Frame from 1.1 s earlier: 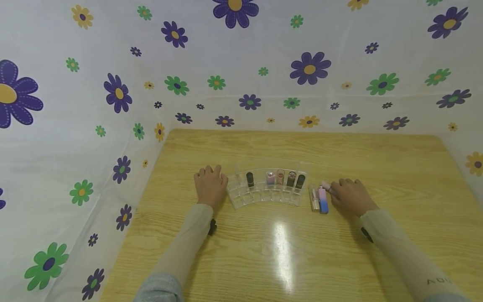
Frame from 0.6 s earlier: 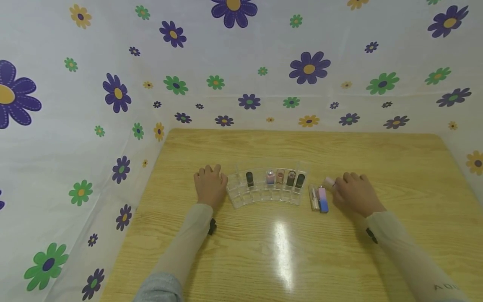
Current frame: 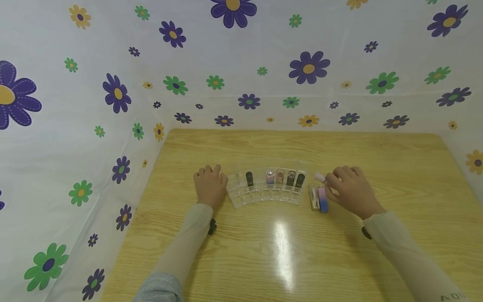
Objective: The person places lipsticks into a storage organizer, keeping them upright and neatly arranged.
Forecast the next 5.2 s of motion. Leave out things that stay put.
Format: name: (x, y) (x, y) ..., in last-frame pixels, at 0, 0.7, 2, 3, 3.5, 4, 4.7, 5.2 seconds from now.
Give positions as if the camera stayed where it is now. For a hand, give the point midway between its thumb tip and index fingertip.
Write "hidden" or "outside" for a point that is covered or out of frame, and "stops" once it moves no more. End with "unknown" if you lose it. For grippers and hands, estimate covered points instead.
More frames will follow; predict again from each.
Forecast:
pale pink lipstick: (322, 179) (300, 189) (268, 177) (260, 176) stops
right hand: (317, 180) (297, 187) (255, 180) (250, 178) (250, 175) (251, 174) (254, 179) (254, 193)

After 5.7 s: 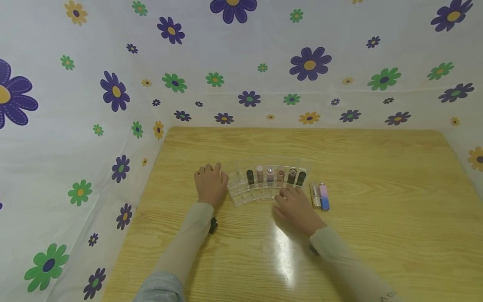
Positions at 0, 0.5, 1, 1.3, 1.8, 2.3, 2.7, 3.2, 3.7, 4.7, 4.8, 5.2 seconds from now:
pink and blue gradient lipstick: (325, 197) (325, 197) (325, 197) (324, 194) (326, 192) (328, 191) (327, 189) (328, 188) (332, 186) (312, 188) (308, 188) (299, 193)
right hand: (267, 200) (290, 198) (311, 189) (312, 188) (312, 188) (315, 188) (317, 190) (317, 187) (319, 186) (302, 186) (300, 187) (290, 190)

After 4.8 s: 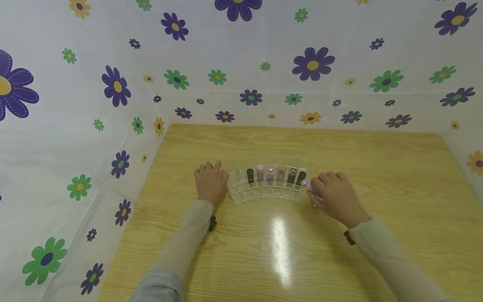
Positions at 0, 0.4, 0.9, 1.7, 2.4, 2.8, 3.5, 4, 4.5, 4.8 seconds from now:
pink and blue gradient lipstick: (311, 187) (301, 192) (282, 192) (252, 178) (242, 175) stops
right hand: (300, 187) (290, 190) (272, 191) (244, 178) (233, 176) stops

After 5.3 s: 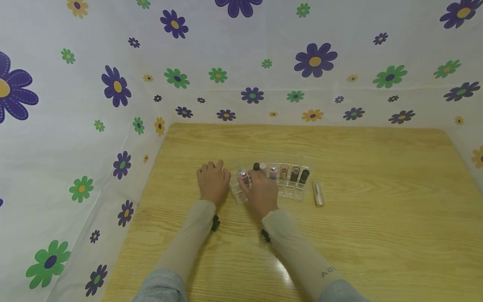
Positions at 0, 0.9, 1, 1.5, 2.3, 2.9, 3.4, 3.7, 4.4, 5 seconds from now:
right hand: (237, 175) (240, 172) (240, 174) (242, 176) (256, 195) (295, 199) (307, 191) stops

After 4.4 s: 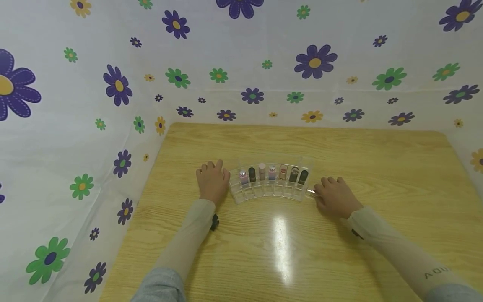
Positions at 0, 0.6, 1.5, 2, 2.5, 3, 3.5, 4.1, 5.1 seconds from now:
metallic gold lipstick: (312, 193) (318, 191) (272, 197) (247, 190) (239, 183) (234, 179) stops
right hand: (306, 192) (309, 191) (265, 196) (240, 190) (233, 182) (227, 179) stops

